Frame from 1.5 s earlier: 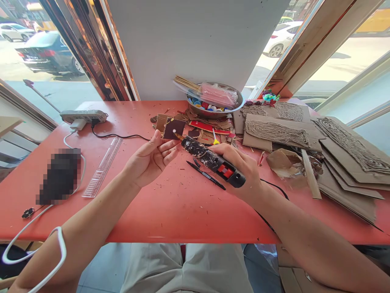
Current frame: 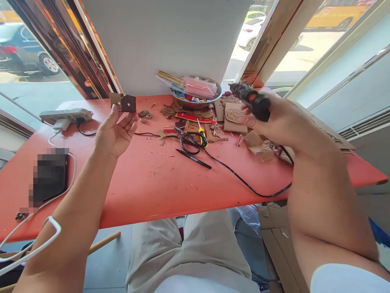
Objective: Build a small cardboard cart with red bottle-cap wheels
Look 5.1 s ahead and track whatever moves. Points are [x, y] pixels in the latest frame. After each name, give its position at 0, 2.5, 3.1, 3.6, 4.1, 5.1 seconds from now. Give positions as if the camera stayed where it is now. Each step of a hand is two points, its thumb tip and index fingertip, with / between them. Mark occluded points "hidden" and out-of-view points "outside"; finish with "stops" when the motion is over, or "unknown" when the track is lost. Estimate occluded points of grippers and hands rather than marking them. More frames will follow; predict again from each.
small folded cardboard chassis: [123, 103] [146, 169] [145, 167] [142, 165] stops
black-handled scissors: [188, 140] [188, 140] [188, 140] [188, 140] [185, 141] [194, 164]
black hot glue gun: [251, 98] [231, 155] stops
thin wooden stick: hidden hidden [166, 138] [149, 183] [157, 173] [170, 152]
left hand: [116, 101]/[121, 106] [148, 174]/[141, 160] [145, 170]/[137, 158] [142, 175]/[156, 187] [161, 161]/[165, 171] [183, 153]/[180, 163]
right hand: [231, 118]/[243, 114] [158, 124]/[156, 124] [164, 130]/[177, 130] [151, 189]/[161, 189] [193, 143]/[186, 142] [181, 189]/[182, 183]

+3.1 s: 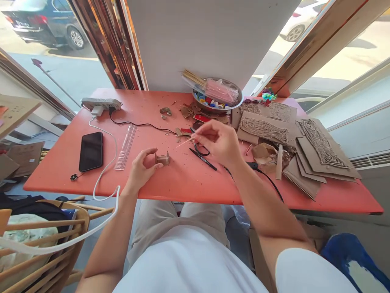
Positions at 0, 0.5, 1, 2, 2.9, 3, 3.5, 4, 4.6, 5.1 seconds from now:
black-handled scissors: [200, 146] [200, 146] [198, 142] [204, 168] [198, 147] [195, 144] [197, 146] stops
thin wooden stick: [185, 142] [166, 174] [174, 168] [186, 153] [175, 166] [174, 169] [179, 172] [185, 158] [180, 161] [174, 161]
left hand: [162, 162]/[155, 149] [164, 168]/[170, 177] [180, 160]/[179, 167] [198, 157]/[193, 163] [173, 168]/[177, 172] [171, 172]/[173, 173] [159, 172]/[158, 167] [158, 162]/[158, 153] [156, 166]/[157, 152] [159, 166]/[159, 152]
right hand: [186, 136]/[196, 135] [169, 179]/[174, 179] [205, 144]/[199, 142] [191, 183]/[191, 178] [199, 153]/[200, 150] [192, 154]/[192, 155] [191, 170]/[185, 175] [195, 159]/[192, 165] [195, 162]/[184, 164] [176, 161]/[170, 162]

